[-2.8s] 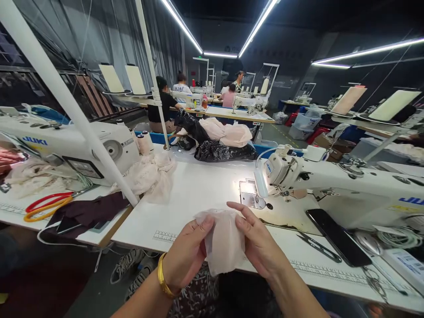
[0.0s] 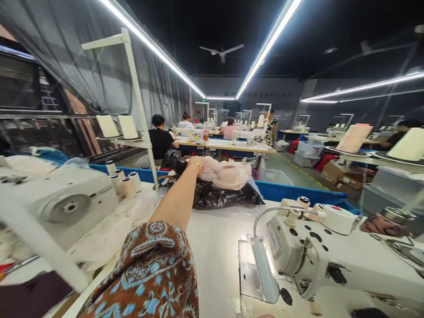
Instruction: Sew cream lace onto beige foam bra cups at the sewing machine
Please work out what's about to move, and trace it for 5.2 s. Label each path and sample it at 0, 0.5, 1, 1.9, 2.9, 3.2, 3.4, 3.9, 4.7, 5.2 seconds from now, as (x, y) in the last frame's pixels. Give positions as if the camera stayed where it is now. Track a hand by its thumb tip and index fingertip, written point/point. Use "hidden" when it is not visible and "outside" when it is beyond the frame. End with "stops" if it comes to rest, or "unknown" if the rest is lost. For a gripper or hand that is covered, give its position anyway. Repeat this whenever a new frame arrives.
black plastic bag: (224, 196) (224, 196) (223, 193) (211, 196) (184, 219) (185, 204) (177, 205) (213, 294) (204, 287) (198, 279)
left hand: (213, 148)/(210, 147) (169, 179)/(164, 183) (198, 187)/(197, 184) (206, 142)/(204, 139) (193, 195)/(196, 191) (181, 179)/(182, 173) (183, 165)/(183, 163) outside/(194, 254) (187, 309)/(207, 269) (181, 297)/(200, 250)

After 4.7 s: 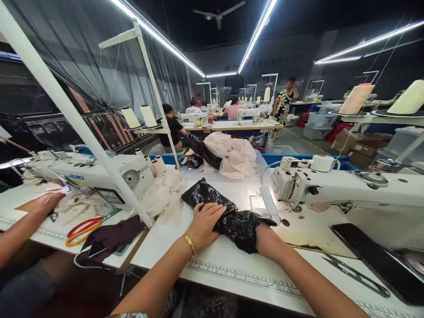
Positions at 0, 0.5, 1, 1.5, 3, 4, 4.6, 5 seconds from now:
black plastic bag: (227, 217) (222, 213) (226, 211) (221, 167) (226, 152) stops
thick stack of beige foam cups: hidden hidden (252, 248) (264, 232) (244, 206) (198, 226) (204, 220) (204, 220)
left hand: (217, 230)/(227, 209) (212, 226)/(221, 200) (203, 201)/(215, 199) (190, 170)/(195, 163) (238, 212)/(232, 212) (205, 220)/(208, 211) (206, 226)/(207, 211) (224, 251)/(231, 223)

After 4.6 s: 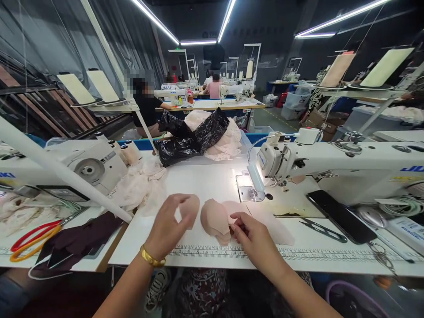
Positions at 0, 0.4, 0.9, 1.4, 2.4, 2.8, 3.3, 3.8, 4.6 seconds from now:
thick stack of beige foam cups: (189, 209) (189, 209) (189, 209) (189, 209) (189, 209) (189, 209) (189, 212) (195, 203) (196, 205)
thin stack of beige foam cups: hidden hidden (192, 209) (170, 216) (167, 219) (167, 219) (166, 223) (170, 223) (178, 222)
left hand: (192, 212)/(192, 197) (213, 233)/(219, 205) (188, 206)/(198, 201) (180, 220)/(178, 209) (204, 225)/(215, 221) (194, 226)/(195, 230) (144, 225)/(150, 215) unknown
right hand: (233, 223)/(229, 219) (227, 225)/(223, 218) (240, 228)/(239, 224) (228, 231)/(222, 223) (256, 238)/(245, 238) (247, 231)/(240, 235) (209, 214)/(206, 219) (232, 221)/(228, 218) (264, 214)/(258, 210)

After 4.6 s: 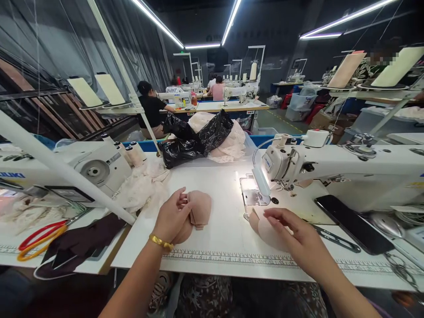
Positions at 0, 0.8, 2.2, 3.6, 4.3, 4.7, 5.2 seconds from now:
left hand: (196, 199)/(190, 189) (251, 238)/(251, 219) (180, 203)/(176, 194) (172, 211)/(163, 201) (243, 244)/(245, 229) (240, 220)/(234, 210) (202, 213)/(200, 201)
right hand: (271, 219)/(265, 215) (272, 246)/(268, 228) (264, 237)/(260, 222) (260, 236)/(256, 220) (261, 250)/(256, 226) (269, 233)/(260, 227) (261, 240)/(253, 235)

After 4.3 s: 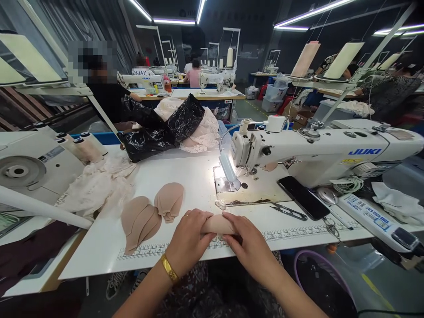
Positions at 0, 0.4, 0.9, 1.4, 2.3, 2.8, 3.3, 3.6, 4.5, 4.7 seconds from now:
thick stack of beige foam cups: (170, 201) (170, 201) (170, 201) (170, 201) (170, 201) (170, 201) (163, 207) (170, 206) (210, 217) (212, 218)
thin stack of beige foam cups: (140, 223) (140, 223) (140, 223) (137, 227) (123, 221) (123, 221) (140, 223) (144, 223) (135, 227) (135, 227)
left hand: (212, 232)/(214, 217) (206, 210)/(202, 201) (163, 209)/(164, 196) (135, 212)/(129, 198) (166, 216)/(169, 214) (146, 217)/(150, 215) (141, 221)/(126, 205) (146, 233)/(133, 208) (202, 226)/(204, 201) (207, 231)/(200, 205)
right hand: (227, 234)/(223, 213) (231, 219)/(225, 214) (225, 226)/(220, 222) (208, 228)/(207, 211) (194, 220)/(191, 218) (183, 221)/(181, 218) (161, 207)/(156, 197) (173, 214)/(164, 210) (219, 210)/(217, 197) (218, 210)/(219, 196)

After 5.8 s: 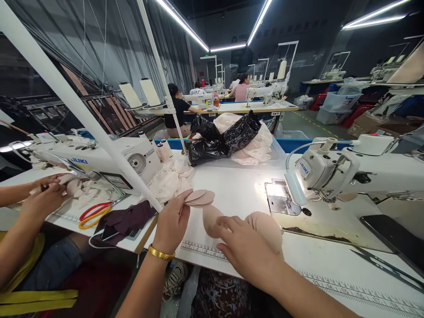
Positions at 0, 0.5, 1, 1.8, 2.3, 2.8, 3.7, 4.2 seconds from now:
thick stack of beige foam cups: (266, 231) (258, 232) (249, 230) (284, 268) (319, 304) outside (299, 312) (300, 308)
thin stack of beige foam cups: (199, 198) (219, 234) (221, 227) (228, 225) stops
white marking pen: hidden hidden outside outside outside (359, 293) (401, 307) (406, 307)
left hand: (186, 203)/(192, 190) (207, 241)/(215, 220) (219, 247)/(219, 229) unknown
right hand: (227, 242)/(215, 235) (264, 227)/(251, 226) (270, 249)/(250, 225) outside outside outside (405, 291)/(383, 302) (405, 290)/(387, 303)

